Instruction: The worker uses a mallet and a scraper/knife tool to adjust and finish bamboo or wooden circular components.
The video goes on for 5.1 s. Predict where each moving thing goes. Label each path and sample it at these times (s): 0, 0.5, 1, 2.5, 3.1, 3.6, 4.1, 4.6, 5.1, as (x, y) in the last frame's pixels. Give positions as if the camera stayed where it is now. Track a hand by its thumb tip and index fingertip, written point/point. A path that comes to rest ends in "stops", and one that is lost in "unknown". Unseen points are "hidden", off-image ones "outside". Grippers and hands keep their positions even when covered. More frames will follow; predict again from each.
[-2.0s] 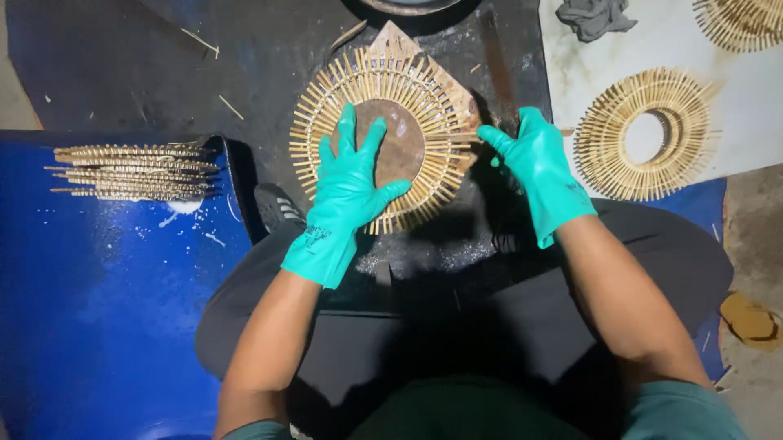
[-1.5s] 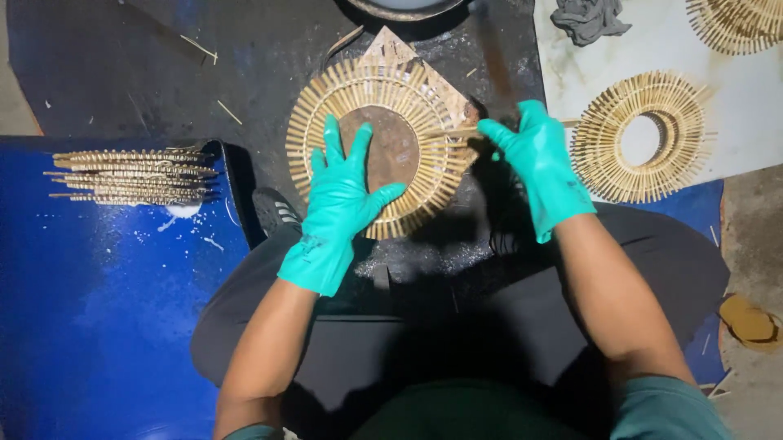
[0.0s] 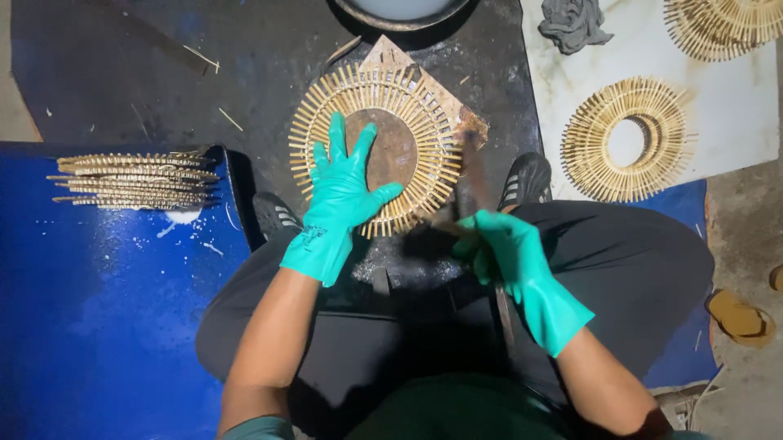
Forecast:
long dark metal bar: (489, 244) (520, 113) (513, 93) (502, 90) (499, 105) (489, 107) (490, 106) (500, 106) (486, 116)
thin flat wooden stick: (471, 235) (503, 135) (503, 123) (499, 113) (494, 120) (487, 121) (486, 123) (495, 119) (484, 127)
left hand: (398, 193)/(370, 126) (381, 196)/(378, 143) (383, 200)/(373, 134) (398, 196)/(362, 130) (385, 199)/(382, 143) (403, 200)/(374, 132) (400, 201)/(376, 130) (399, 201)/(370, 133) (399, 204)/(372, 135)
right hand: (480, 218)/(459, 234) (491, 132)/(511, 130) (488, 126)/(513, 128) (479, 115)/(499, 113) (476, 131)/(506, 121) (468, 125)/(496, 114) (467, 128)/(499, 121) (477, 121)/(507, 114) (466, 133)/(496, 128)

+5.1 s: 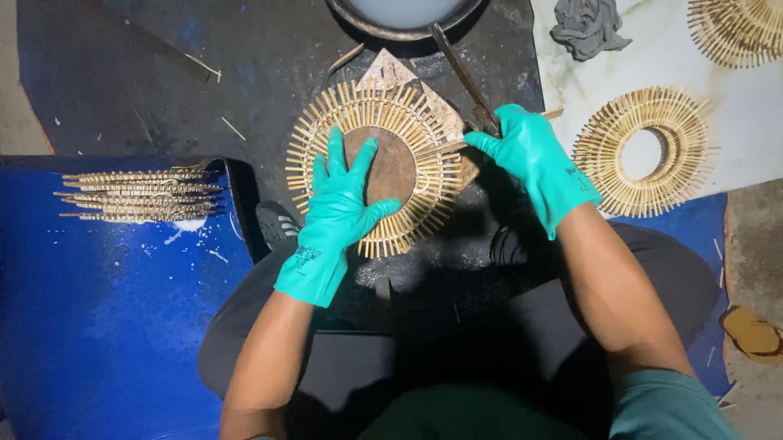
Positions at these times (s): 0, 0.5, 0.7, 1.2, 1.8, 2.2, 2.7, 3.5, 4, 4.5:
long dark metal bar: (492, 122) (499, 115) (495, 119) (496, 115) (508, 112) (497, 121) (493, 115) (496, 114) (528, 146) (578, 197)
thin flat wooden stick: (489, 133) (494, 129) (493, 130) (492, 127) (501, 127) (495, 132) (492, 129) (494, 129) (489, 118) (447, 193)
left hand: (398, 212)/(372, 141) (397, 216)/(376, 147) (393, 215)/(379, 147) (392, 222)/(383, 151) (399, 219)/(371, 152) (393, 219)/(375, 148) (394, 217)/(377, 148) (394, 218)/(377, 153) (382, 216)/(377, 155) (392, 202)/(369, 137)
right hand: (470, 140)/(503, 135) (477, 132)/(506, 119) (472, 139)/(504, 128) (476, 130)/(504, 118) (482, 129)/(514, 119) (474, 141)/(507, 130) (472, 137)/(502, 127) (473, 136)/(506, 127) (478, 128)/(510, 127) (462, 198)/(459, 180)

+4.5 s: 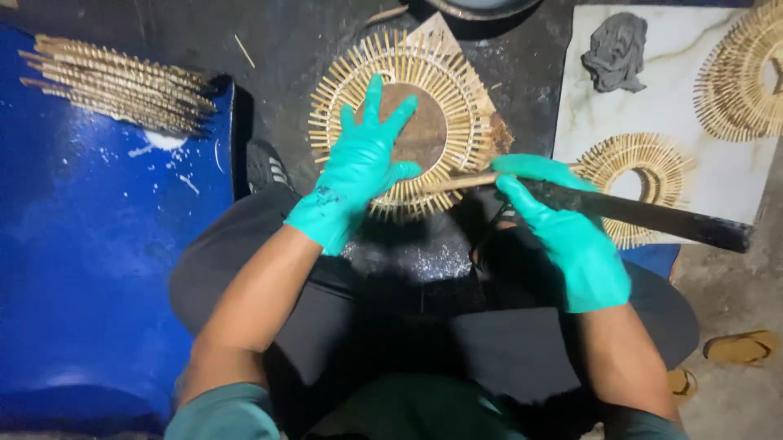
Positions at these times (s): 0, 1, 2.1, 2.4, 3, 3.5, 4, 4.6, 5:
bamboo spoke ring on a wooden disc: (401, 126) (423, 147) (424, 152) (423, 160) (417, 151) (422, 152) (434, 140) (428, 145) (426, 146)
long dark metal bar: (624, 210) (656, 122) (513, 147) stops
thin flat wooden stick: (489, 178) (595, 118) hidden hidden hidden hidden hidden hidden hidden
left hand: (415, 176)/(413, 102) (342, 136)/(338, 133) (426, 142)/(377, 86) (426, 148)/(383, 84) (427, 138)/(388, 76) (397, 135)/(363, 91) (340, 116)/(345, 115) (373, 115)/(355, 115) (366, 117)/(361, 100)
right hand: (505, 187)/(504, 168) (607, 120)/(597, 136) (514, 142)/(524, 148) (433, 93)/(462, 92) (421, 78)/(442, 78) (479, 56)/(504, 59) (541, 85)/(550, 117) (478, 94)/(503, 106) (471, 86)/(489, 100)

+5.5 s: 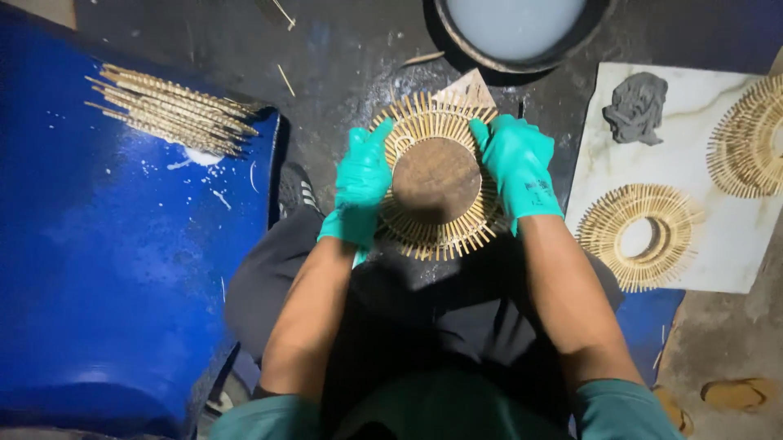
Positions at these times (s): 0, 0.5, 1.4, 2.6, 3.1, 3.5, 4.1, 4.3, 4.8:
bamboo spoke ring on a wooden disc: (436, 176) (445, 172) (437, 163) (542, 202) (458, 190) (448, 187) (430, 181) (427, 182) (431, 168)
long dark metal bar: (517, 171) (517, 171) (517, 171) (517, 171) (517, 171) (514, 173) (508, 175) (509, 183) (568, 206)
left hand: (374, 153)/(388, 122) (379, 155)/(389, 128) (415, 175)/(357, 123) (576, 258)/(573, 208) (463, 202)/(441, 185) (460, 214)/(448, 169) (433, 224)/(459, 157) (418, 228)/(465, 176) (437, 217)/(410, 154)
right hand: (474, 124)/(498, 137) (491, 115)/(525, 123) (495, 134)/(524, 138) (546, 151)/(530, 154) (530, 185)/(538, 182) (500, 190)/(519, 169) (518, 174)/(518, 184) (498, 178)/(520, 180) (569, 187)/(560, 193)

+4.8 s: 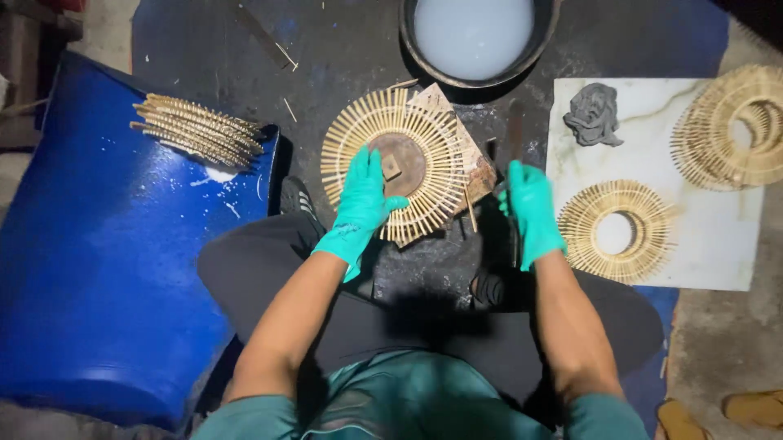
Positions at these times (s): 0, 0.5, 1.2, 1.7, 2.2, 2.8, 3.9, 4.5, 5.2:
long dark metal bar: (515, 183) (489, 271) (476, 269) (476, 269) (480, 264) (477, 265) (471, 267) (475, 264) (478, 262)
left hand: (405, 207)/(375, 151) (416, 198)/(374, 148) (409, 207)/(379, 150) (421, 195)/(382, 147) (415, 198)/(388, 146) (421, 193)/(395, 139) (415, 201)/(401, 143) (419, 201)/(388, 141) (421, 202)/(392, 141)
right hand: (511, 166)/(509, 177) (491, 236)/(498, 214) (476, 233)/(472, 223) (476, 235)/(478, 217) (476, 234)/(474, 220) (474, 232)/(471, 222) (476, 234)/(470, 226) (475, 233)/(470, 224) (477, 230)/(478, 215)

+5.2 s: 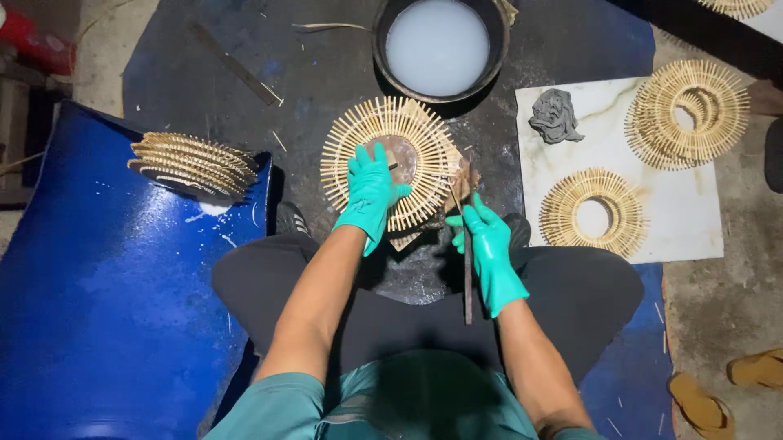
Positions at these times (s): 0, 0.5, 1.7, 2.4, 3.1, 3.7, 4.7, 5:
left hand: (408, 194)/(375, 142) (406, 186)/(368, 141) (408, 185)/(372, 136) (409, 190)/(365, 150) (407, 186)/(373, 146) stops

